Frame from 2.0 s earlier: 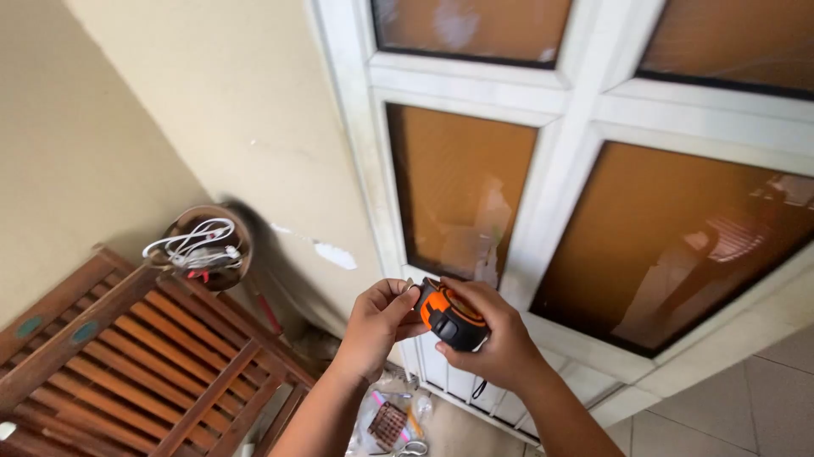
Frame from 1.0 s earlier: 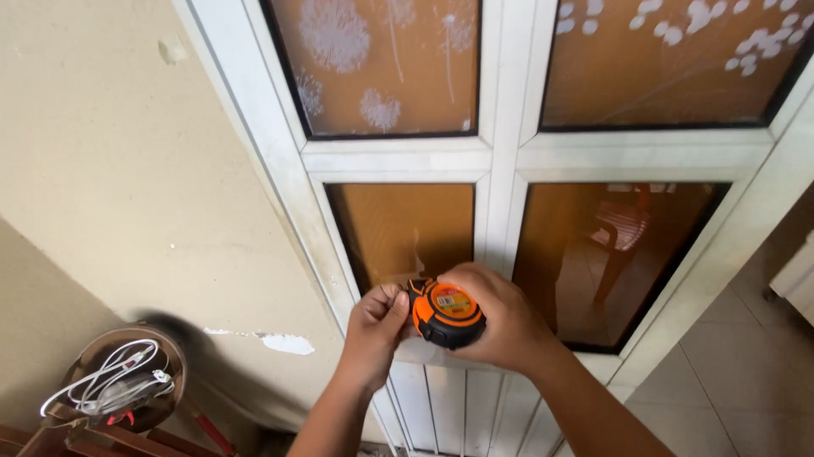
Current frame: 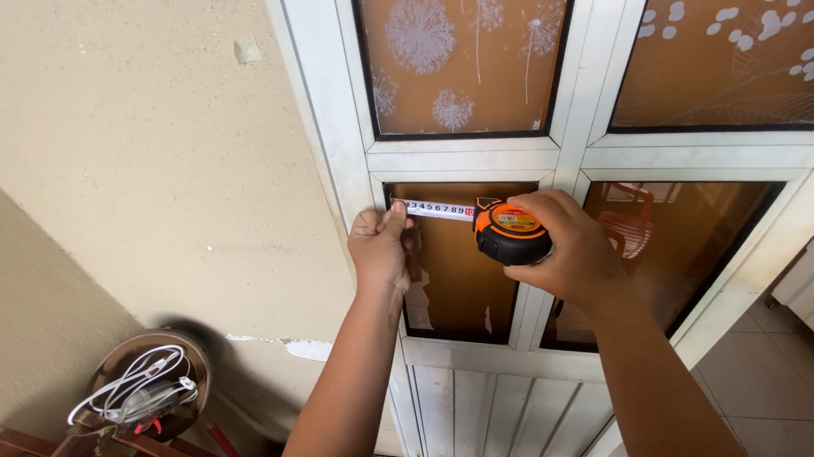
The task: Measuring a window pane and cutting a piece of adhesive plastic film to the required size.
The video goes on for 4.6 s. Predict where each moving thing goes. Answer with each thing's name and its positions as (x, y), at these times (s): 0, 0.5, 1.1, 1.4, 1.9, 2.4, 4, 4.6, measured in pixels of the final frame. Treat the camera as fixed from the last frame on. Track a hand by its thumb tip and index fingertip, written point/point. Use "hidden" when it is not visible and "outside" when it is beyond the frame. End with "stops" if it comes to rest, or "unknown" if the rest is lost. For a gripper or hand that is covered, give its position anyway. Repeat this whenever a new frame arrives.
orange and black tape measure: (511, 231) (512, 222) (794, 228) (799, 233) outside outside outside outside
left hand: (399, 202)/(385, 222) (394, 191)/(382, 219) (378, 196)/(364, 217) (374, 192)/(365, 214) (373, 191)/(361, 213) (376, 191)/(364, 214) (389, 195)/(378, 201) (377, 193)/(372, 204)
right hand: (504, 262)/(509, 203) (501, 255)/(513, 195) (767, 272)/(795, 194) (774, 274)/(803, 207) (804, 242)/outside (805, 239)/outside unknown

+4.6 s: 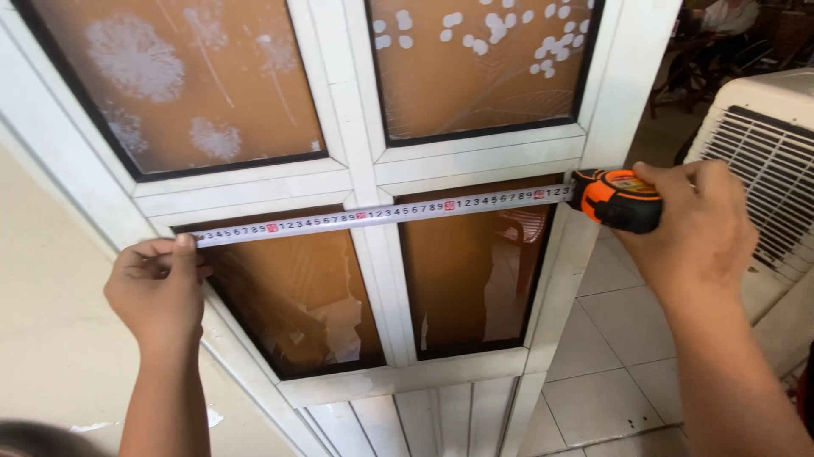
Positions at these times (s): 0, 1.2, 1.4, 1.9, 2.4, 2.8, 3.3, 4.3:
left hand: (182, 234)/(177, 248) (184, 227)/(183, 233) (184, 227)/(186, 236) (185, 228)/(186, 234) (185, 227)/(189, 234) stops
right hand: (614, 207)/(640, 170) (590, 208)/(624, 165) (588, 210)/(629, 165) (585, 214)/(623, 171) (582, 210)/(626, 169) (593, 208)/(626, 168) (613, 213)/(636, 169) (582, 207)/(620, 181)

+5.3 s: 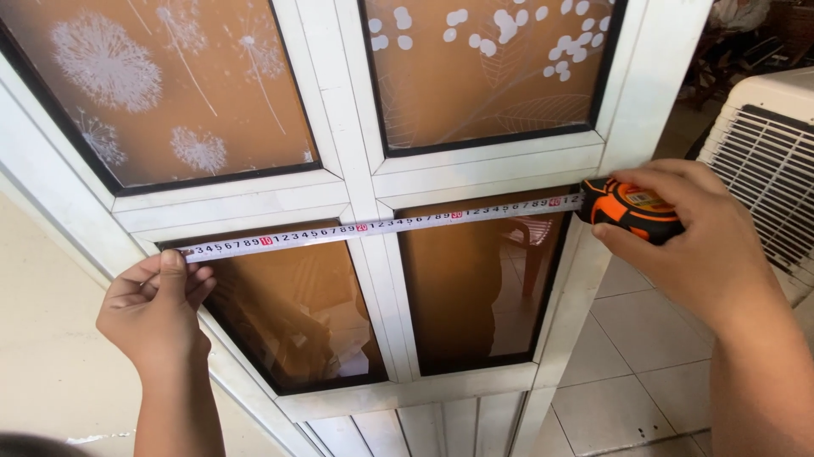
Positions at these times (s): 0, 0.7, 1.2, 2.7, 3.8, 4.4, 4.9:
orange and black tape measure: (632, 209) (630, 211) (636, 218) (623, 220) (646, 230) (673, 218) (644, 207)
right hand: (602, 230)/(612, 183) (597, 231)/(617, 184) (599, 216)/(636, 193) (598, 225)/(622, 190) (624, 230)/(663, 201) (635, 222)/(692, 192) (605, 214)/(665, 184)

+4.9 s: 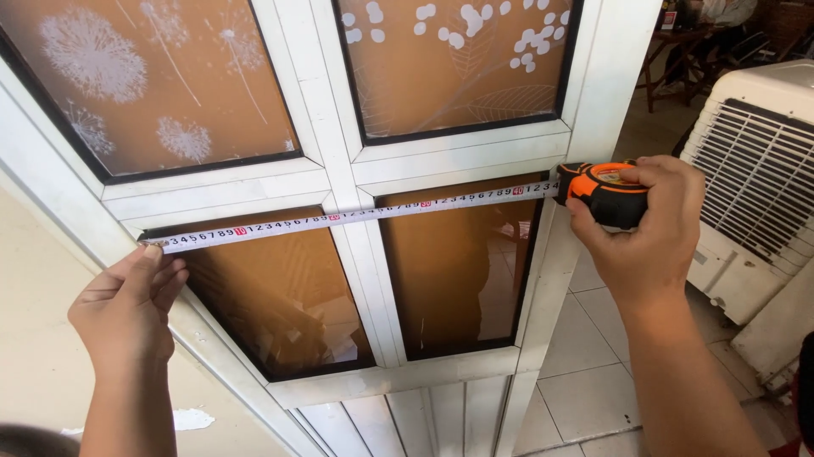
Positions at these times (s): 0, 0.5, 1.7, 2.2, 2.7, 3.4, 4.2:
left hand: (154, 248)/(157, 256) (152, 247)/(156, 252) (156, 250)/(158, 252) (150, 247)/(131, 243) (149, 242)/(136, 240) (150, 244)/(142, 246) (156, 246)/(145, 244)
right hand: (573, 201)/(626, 171) (568, 205)/(615, 175) (588, 205)/(620, 175) (585, 224)/(623, 175) (573, 215)/(600, 179) stops

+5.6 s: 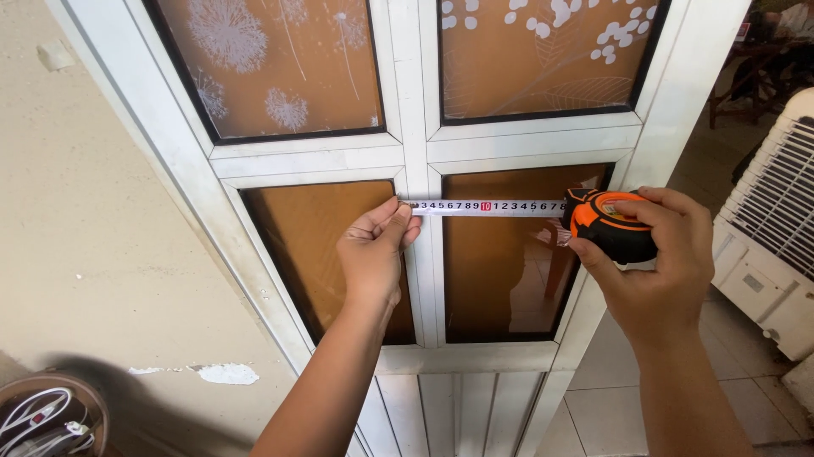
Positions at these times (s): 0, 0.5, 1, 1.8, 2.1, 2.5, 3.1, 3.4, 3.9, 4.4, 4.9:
orange and black tape measure: (613, 225) (597, 225) (582, 241) (537, 226) (489, 216) (484, 212) stops
right hand: (576, 234)/(619, 204) (560, 234)/(601, 205) (552, 247)/(595, 220) (499, 242)/(544, 205) (453, 235)/(494, 196) (448, 226)/(490, 193) (447, 227)/(489, 191) (441, 232)/(489, 193) (441, 235)/(493, 194) (442, 228)/(493, 196) (441, 226)/(491, 195)

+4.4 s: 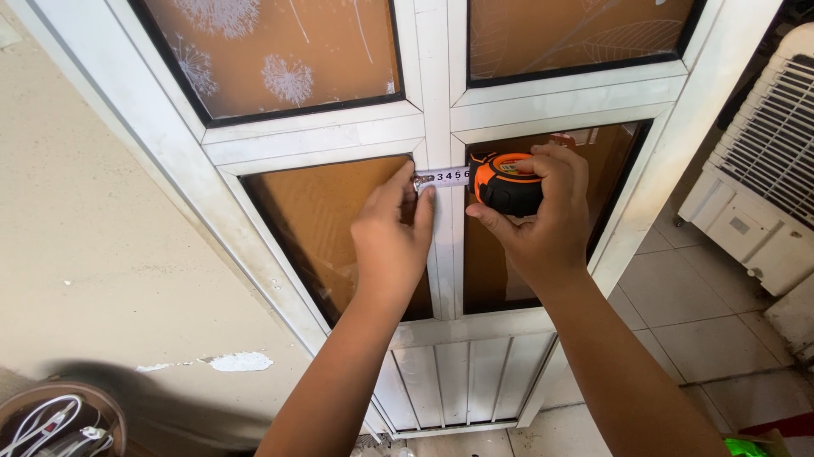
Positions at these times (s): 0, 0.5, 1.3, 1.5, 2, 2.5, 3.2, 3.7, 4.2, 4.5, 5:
orange and black tape measure: (507, 183) (507, 183) (507, 183) (508, 184) (509, 185) (508, 184) (460, 222) (331, 212) (322, 210) (320, 212) (341, 214)
left hand: (426, 191)/(412, 165) (423, 189)/(408, 168) (428, 197)/(385, 158) (449, 209)/(451, 172) (449, 224)/(424, 184) (420, 192)/(419, 170) (363, 222)/(357, 214) (256, 215)/(248, 206) (264, 214)/(255, 199) (269, 210)/(261, 197) (267, 206)/(255, 200)
right hand: (469, 204)/(523, 165) (468, 202)/(522, 164) (469, 205)/(523, 166) (470, 206)/(524, 167) (473, 204)/(526, 167) (472, 210)/(525, 161) (445, 243)/(458, 200) (325, 222)/(320, 198) (319, 223)/(315, 194) (315, 224)/(312, 195) (336, 221)/(334, 199)

